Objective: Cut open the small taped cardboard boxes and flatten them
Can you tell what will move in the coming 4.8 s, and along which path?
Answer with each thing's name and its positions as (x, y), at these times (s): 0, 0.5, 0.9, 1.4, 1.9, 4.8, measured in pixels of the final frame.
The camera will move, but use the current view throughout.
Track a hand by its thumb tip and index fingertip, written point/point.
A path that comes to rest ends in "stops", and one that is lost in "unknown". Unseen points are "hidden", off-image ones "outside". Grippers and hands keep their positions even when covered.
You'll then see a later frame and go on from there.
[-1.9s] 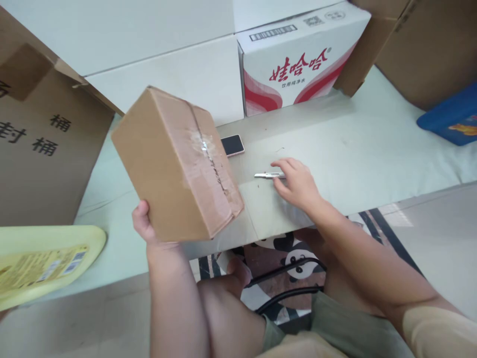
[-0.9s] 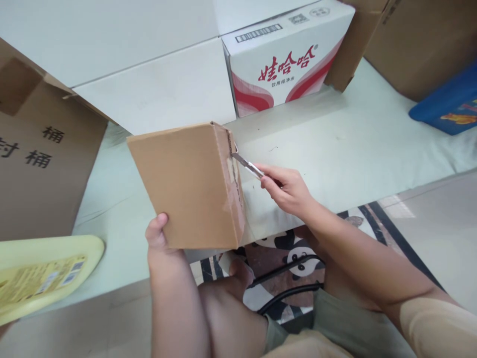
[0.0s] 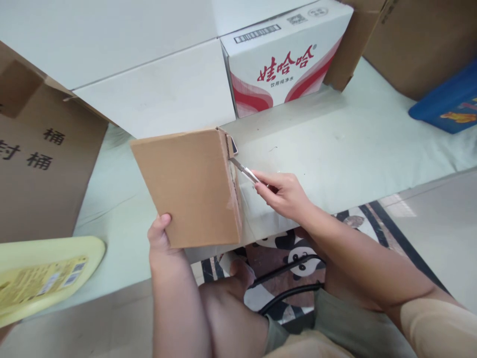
small taped cardboard box: (191, 189) (193, 190) (194, 189) (188, 185) (172, 177) (223, 209)
white utility knife: (250, 175) (249, 179) (246, 182) (240, 195) (250, 184) (278, 170)
left hand: (170, 213)/(171, 190) (169, 211)/(172, 193) (173, 209)/(177, 192) (172, 206)/(177, 193) (147, 206)/(157, 191) unknown
right hand: (258, 184)/(243, 174) (256, 188)/(241, 180) (252, 191)/(240, 185) (247, 202)/(236, 192) (254, 196)/(247, 185) (280, 162)/(269, 177)

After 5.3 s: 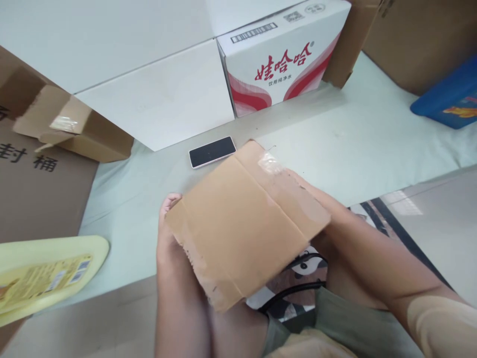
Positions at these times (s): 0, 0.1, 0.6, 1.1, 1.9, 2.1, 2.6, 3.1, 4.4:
small taped cardboard box: (247, 236) (250, 239) (216, 199) (217, 180) (444, 29) (362, 40) (340, 44) stops

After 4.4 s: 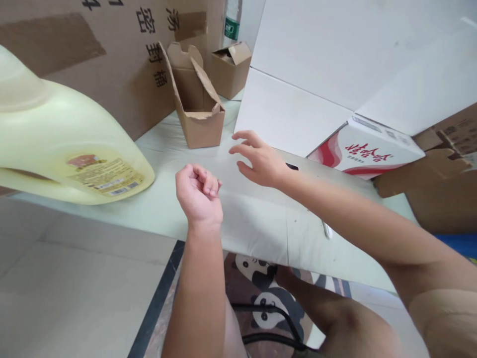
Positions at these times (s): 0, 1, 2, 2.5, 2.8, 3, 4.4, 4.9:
small taped cardboard box with torn patch: (197, 101) (357, 205) (362, 226) (308, 201) (329, 185) (340, 184) hidden (298, 204)
white utility knife: (327, 230) (327, 230) (327, 230) (327, 230) (327, 230) (327, 230) (348, 202) (358, 205)
left hand: (186, 156)/(202, 180) (255, 168)/(255, 158) (279, 193)/(278, 184) (246, 179)/(252, 175) (257, 172)/(257, 174) (267, 178)/(269, 189) unknown
right hand: (242, 161)/(229, 157) (356, 246)/(349, 261) (372, 241)/(338, 229) (327, 211)/(312, 207) (355, 233)/(332, 199) (339, 239)/(338, 201) (350, 207)/(338, 207) (361, 214)/(346, 203)

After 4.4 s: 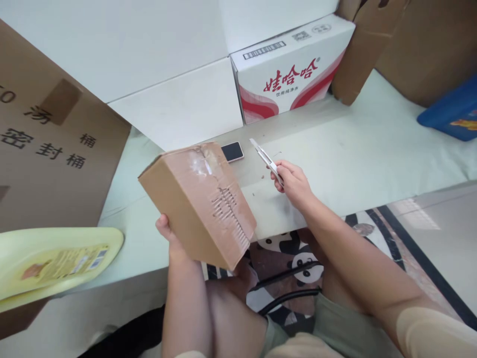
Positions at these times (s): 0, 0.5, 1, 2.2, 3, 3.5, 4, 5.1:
small taped cardboard box with torn patch: hidden (207, 203) (206, 204) (212, 200) (200, 193) (187, 190) (236, 195) (218, 195)
white utility knife: (268, 162) (257, 170) (254, 170) (246, 178) (253, 181) (269, 170) (275, 180) (275, 180)
right hand: (273, 166)/(267, 170) (266, 176)/(255, 171) (266, 181)/(254, 174) (258, 189)/(248, 181) (265, 187)/(254, 186) (266, 190)/(263, 175) (244, 211)/(237, 184) (248, 196)/(244, 177)

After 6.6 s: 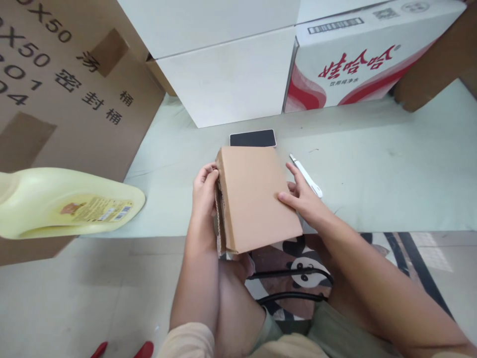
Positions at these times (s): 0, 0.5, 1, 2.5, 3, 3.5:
small taped cardboard box with torn patch: (255, 199) (279, 182) (278, 171) (268, 177) (246, 176) (236, 152)
right hand: (275, 193)/(285, 163) (311, 163)/(308, 162) (318, 159)/(316, 168) (323, 164)/(308, 160) (311, 169)/(308, 184) (305, 171)/(303, 168)

